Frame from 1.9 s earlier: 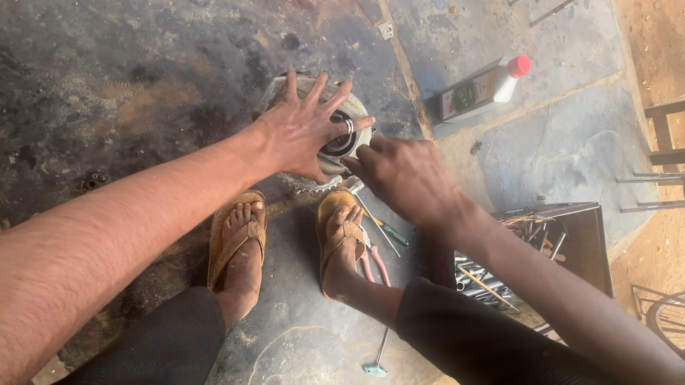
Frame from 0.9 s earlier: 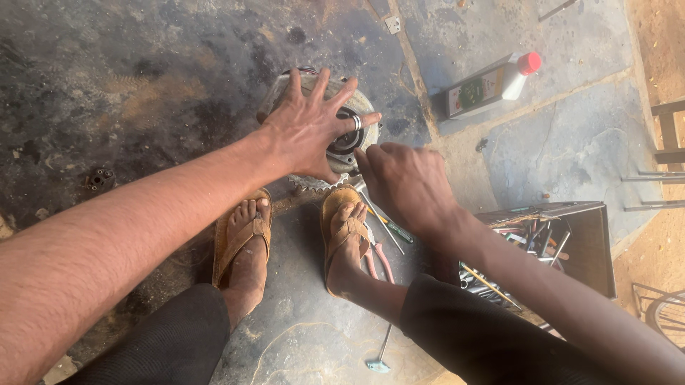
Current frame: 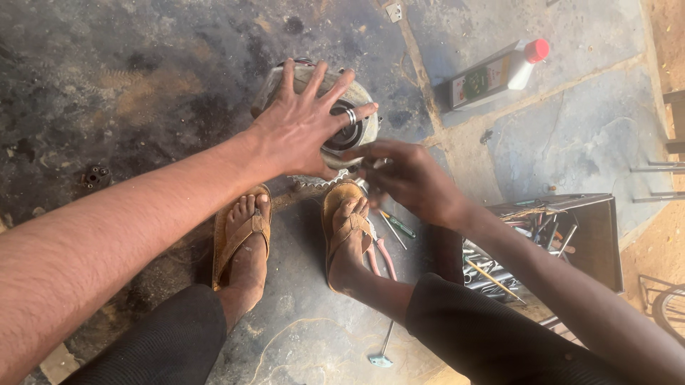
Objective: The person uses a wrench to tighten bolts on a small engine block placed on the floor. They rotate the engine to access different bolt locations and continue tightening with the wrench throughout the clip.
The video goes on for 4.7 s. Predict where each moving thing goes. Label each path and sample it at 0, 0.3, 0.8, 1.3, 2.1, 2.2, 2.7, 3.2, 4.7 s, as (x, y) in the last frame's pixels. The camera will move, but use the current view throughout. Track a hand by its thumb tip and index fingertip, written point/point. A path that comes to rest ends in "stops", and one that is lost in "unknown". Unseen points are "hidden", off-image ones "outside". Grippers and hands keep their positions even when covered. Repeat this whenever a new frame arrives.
right hand: (358, 174)/(343, 161) (368, 171)/(359, 160) (368, 170)/(362, 159) (380, 172)/(362, 160) (376, 179)/(361, 166) (374, 178)/(362, 165) (367, 185)/(350, 173) (363, 188)/(351, 172) (373, 182)/(358, 164)

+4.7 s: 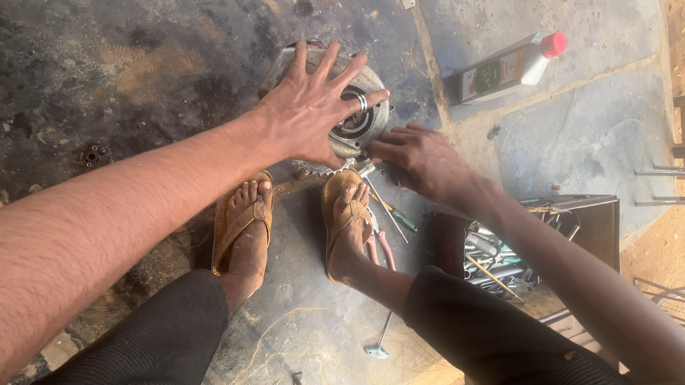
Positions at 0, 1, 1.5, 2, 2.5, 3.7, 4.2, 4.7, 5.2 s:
left hand: (340, 178)/(384, 92) (341, 185)/(387, 93) (341, 182)/(385, 91) (344, 181)/(384, 90) (338, 178)/(383, 89) (334, 185)/(376, 81) stops
right hand: (382, 172)/(367, 152) (381, 170)/(377, 165) (373, 166)/(373, 165) (387, 165)/(380, 159) (384, 162)/(369, 153) (370, 169)/(367, 167) (371, 169)/(373, 165) (373, 164)/(364, 156) (383, 165)/(372, 156)

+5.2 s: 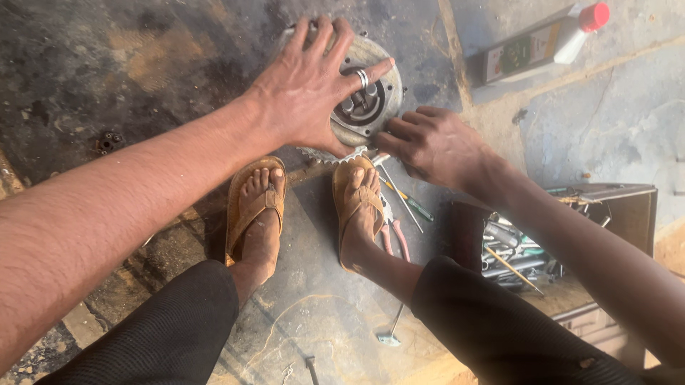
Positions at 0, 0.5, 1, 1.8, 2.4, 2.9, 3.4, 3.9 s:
small L-shaped hex wrench: hidden hidden hidden hidden hidden (381, 145) (383, 145) (375, 120)
left hand: (344, 167)/(387, 59) (345, 169)/(389, 61) (346, 169)/(387, 57) (343, 165)/(389, 62) (341, 164)/(386, 57) (308, 136)/(346, 61) (327, 134)/(310, 110) (325, 144)/(311, 125)
right hand: (397, 151)/(386, 141) (398, 148)/(385, 146) (394, 156)/(382, 142) (370, 150)/(374, 160) (369, 151)/(375, 155) (404, 166)/(396, 151) (410, 155)/(391, 147) (386, 135)/(380, 121)

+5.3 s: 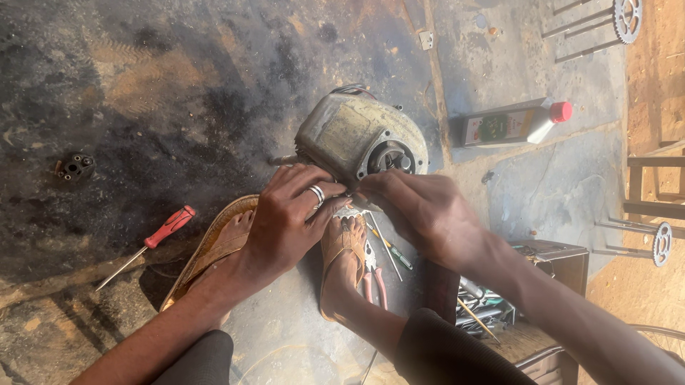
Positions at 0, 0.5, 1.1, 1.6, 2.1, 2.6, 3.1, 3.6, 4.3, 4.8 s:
small L-shaped hex wrench: (351, 196) hidden hidden (385, 198) (374, 201) (376, 197) (372, 198) (368, 199) (372, 201) (375, 202)
left hand: (343, 203)/(340, 189) (361, 201)/(359, 195) (369, 197)/(373, 188) (347, 199)/(370, 190) (373, 201)/(370, 188) (351, 201)/(366, 197) (368, 200)/(367, 195) (351, 207)/(363, 200) (359, 202)/(359, 194) (353, 209)/(364, 203)
right hand: (377, 197)/(366, 185) (366, 199)/(373, 182) (378, 207)/(394, 221) (407, 212)/(368, 192) (387, 185)/(404, 201) (404, 215)/(361, 196) (377, 202)/(382, 226) (393, 224)/(347, 203) (366, 194)/(387, 198) (407, 198)/(345, 187)

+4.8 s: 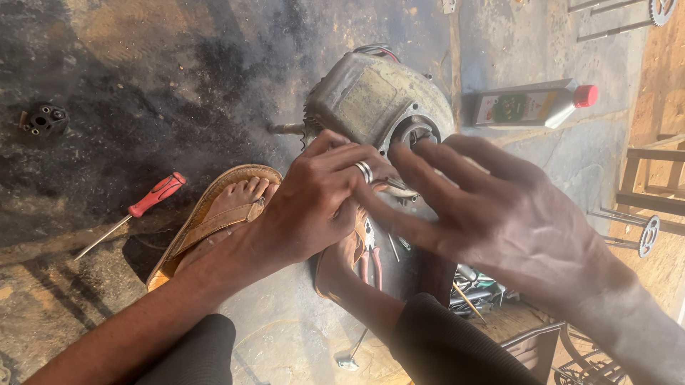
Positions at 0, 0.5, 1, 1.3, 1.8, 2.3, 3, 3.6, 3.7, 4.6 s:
small L-shaped hex wrench: (396, 187) (385, 181) (400, 184) (397, 190) (401, 193) (391, 192) (380, 181) (396, 184) (397, 187) hidden
left hand: (367, 192)/(380, 186) (393, 191)/(387, 182) (370, 180)/(387, 179) (369, 181)/(385, 183) (394, 198)/(390, 183) (363, 187)/(373, 187) (382, 192)/(389, 173) (366, 178)/(382, 178) (363, 172)/(385, 175) (372, 185)/(377, 176)
right hand: (436, 186)/(368, 168) (409, 183)/(416, 178) (410, 201)/(373, 183) (426, 208)/(396, 184) (412, 158)/(435, 196) (432, 217)/(376, 189) (393, 174)/(431, 204) (431, 190)/(371, 179) (431, 211)/(378, 184) (389, 193)/(391, 172)

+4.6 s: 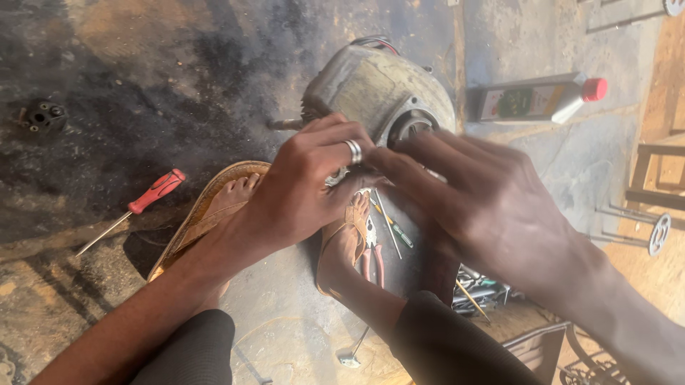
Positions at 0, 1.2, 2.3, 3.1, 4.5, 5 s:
small grey engine block: (380, 102) (388, 109) (378, 110) (381, 105) (382, 116) (381, 112)
small L-shaped hex wrench: hidden hidden (400, 196) (391, 181) (381, 179) (380, 178)
pink-handled pliers: (372, 253) (372, 253) (372, 253) (372, 253) (399, 270) (387, 231)
left hand: (371, 178)/(376, 168) (349, 162)/(417, 59) (344, 193)/(351, 45) (357, 180)/(428, 68) (368, 195)/(427, 81) (367, 193)/(428, 81)
right hand: (385, 186)/(387, 164) (376, 158)/(366, 144) (405, 212)/(420, 180) (392, 191)/(414, 192) (387, 265)/(385, 240) (363, 232)/(368, 215)

